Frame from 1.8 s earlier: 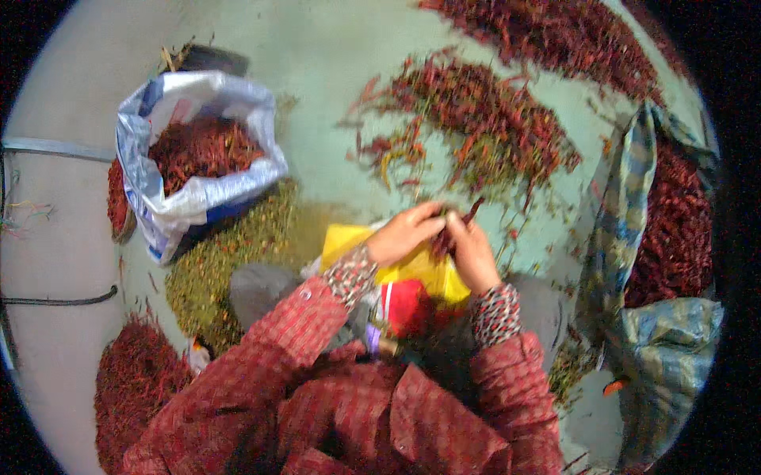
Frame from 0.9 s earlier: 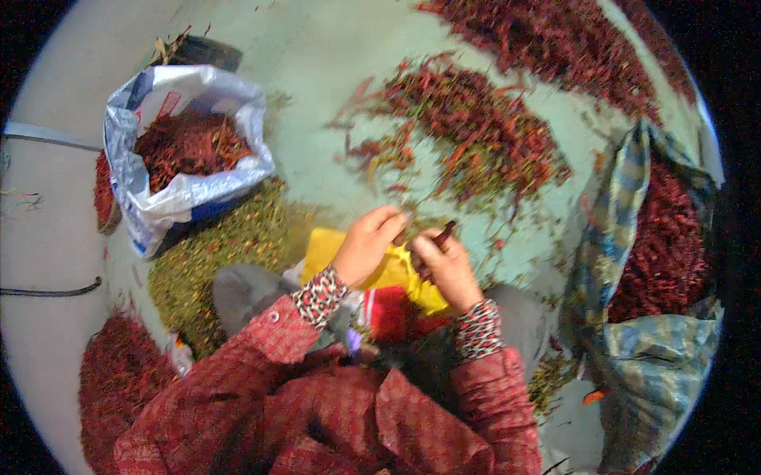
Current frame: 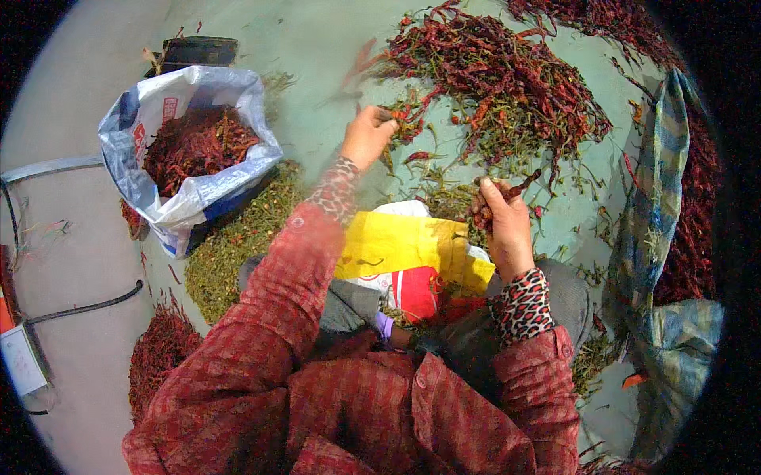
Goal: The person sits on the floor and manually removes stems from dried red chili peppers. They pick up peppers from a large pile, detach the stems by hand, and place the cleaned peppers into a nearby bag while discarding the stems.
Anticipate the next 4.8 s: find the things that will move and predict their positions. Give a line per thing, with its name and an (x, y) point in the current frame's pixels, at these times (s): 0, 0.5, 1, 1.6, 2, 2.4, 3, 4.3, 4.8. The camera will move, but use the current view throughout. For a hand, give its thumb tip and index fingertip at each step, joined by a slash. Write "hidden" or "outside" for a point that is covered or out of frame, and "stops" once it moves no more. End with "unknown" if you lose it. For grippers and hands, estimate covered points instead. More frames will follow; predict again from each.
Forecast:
bunch of dried red chilies: (491, 205) (481, 200) (498, 193) (502, 189) (499, 197) (491, 198) (468, 206) (464, 215) (469, 209)
left hand: (392, 126)/(384, 122) (455, 188)/(451, 177) (430, 103)/(421, 94) (440, 140)/(440, 129) (439, 124)/(437, 110) (449, 123)/(446, 112) (445, 200)/(444, 195) (422, 211)/(421, 213) (424, 260)/(428, 260)
right hand: (483, 181)/(478, 186) (468, 182)/(467, 179) (502, 166)/(493, 163) (510, 163)/(503, 164) (501, 166)/(497, 169) (493, 165)/(487, 172) (456, 189)/(457, 189) (443, 208)/(445, 210) (453, 202)/(456, 200)

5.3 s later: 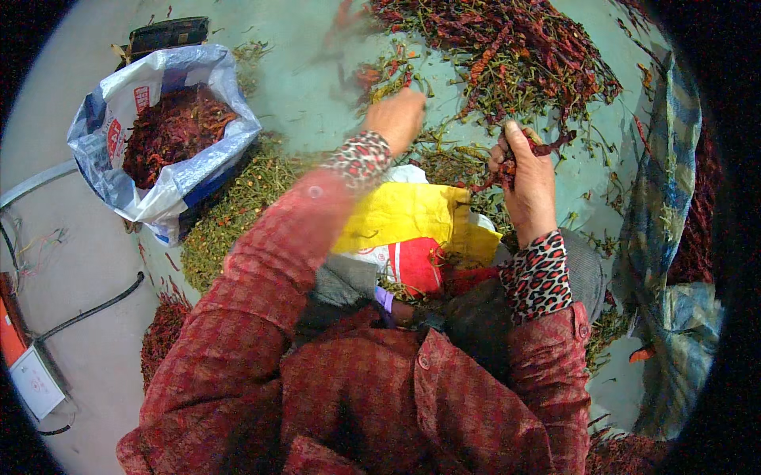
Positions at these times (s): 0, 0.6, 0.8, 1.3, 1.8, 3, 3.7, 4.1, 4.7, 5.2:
bunch of dried red chilies: (511, 163) (455, 180) (450, 186) (450, 192) (478, 167) (478, 170) (475, 172) (468, 165) (479, 167) (464, 165)
slender dark red chili: hidden hidden hidden hidden hidden hidden hidden hidden (326, 39) (436, 137)
left hand: (419, 115)/(410, 103) (428, 158)/(424, 149) (426, 171)/(418, 165) (405, 148)/(409, 149) (391, 120)/(382, 113) (408, 101)/(394, 89) (397, 115)/(387, 102) (433, 166)/(429, 160) (334, 72)/(330, 64) (410, 148)/(407, 137)
right hand: (509, 125)/(503, 131) (431, 176)/(428, 161) (428, 184)/(427, 174) (427, 197)/(424, 189) (457, 151)/(453, 150) (466, 137)/(463, 138) (462, 141)/(457, 146) (452, 145)/(451, 148) (481, 135)/(474, 135) (443, 154)/(445, 142)

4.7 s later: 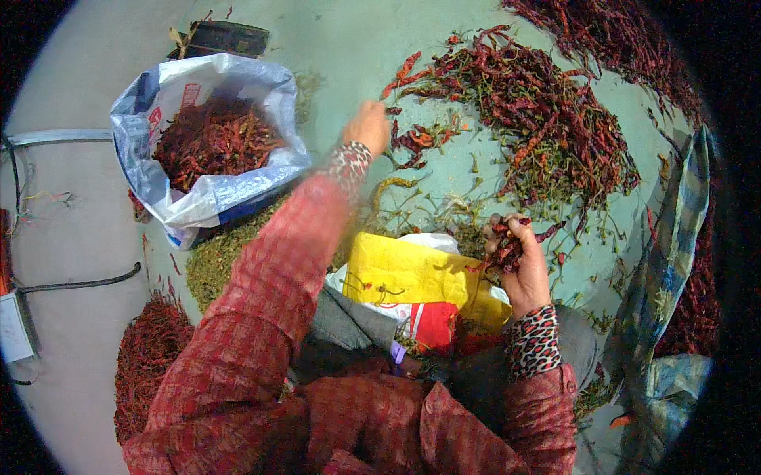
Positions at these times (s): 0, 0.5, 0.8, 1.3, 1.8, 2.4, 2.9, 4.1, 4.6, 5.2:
bunch of dried red chilies: (509, 247) (497, 244) (492, 245) (540, 234) (515, 237) (508, 246) (520, 237) (563, 233) (529, 226) (516, 229)
short orange-red chili: (408, 64) (408, 64) (408, 64) (408, 64) (382, 60) (498, 215) hidden hidden hidden hidden
long orange-red chili: (407, 81) (407, 81) (407, 81) (407, 81) (407, 81) (407, 81) (402, 87) (592, 208) (546, 186) (491, 178)
dark red chili: (423, 91) (423, 91) (423, 91) (423, 91) (423, 91) (423, 91) (423, 91) (423, 91) (409, 89) (483, 228)
slender dark red chili: (388, 91) (476, 213) hidden hidden hidden hidden hidden hidden hidden hidden
left hand: (389, 126)/(385, 117) (449, 218)/(448, 207) (458, 250)/(450, 245) (453, 170)/(460, 172) (388, 79)/(377, 79) (475, 218)/(478, 229) (388, 107)/(374, 106) (485, 198)/(489, 205) (398, 112)/(389, 110) (463, 238)/(466, 230)
right hand: (517, 220)/(510, 218) (481, 231)/(484, 220) (471, 241)/(474, 231) (537, 212)/(530, 215) (504, 218)/(506, 220) (511, 217)/(504, 216) (524, 214)/(518, 211) (558, 208)/(548, 205) (518, 209)/(518, 208) (504, 215)/(502, 211)

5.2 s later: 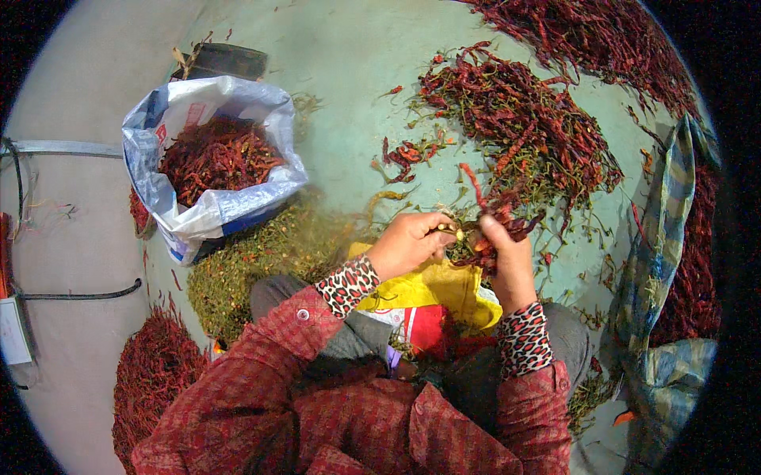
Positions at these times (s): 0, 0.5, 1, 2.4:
bunch of dried red chilies: (499, 232) (521, 233) (516, 231) (534, 233)
long orange-red chili: (474, 186) (525, 174) (522, 171) (547, 195)
left hand: (451, 243)/(454, 236) (458, 287)/(468, 280) (424, 96)/(411, 93) (434, 218)/(431, 212)
right hand: (488, 219)/(487, 216) (530, 211)/(523, 207) (508, 223)/(506, 211) (524, 217)/(523, 209)

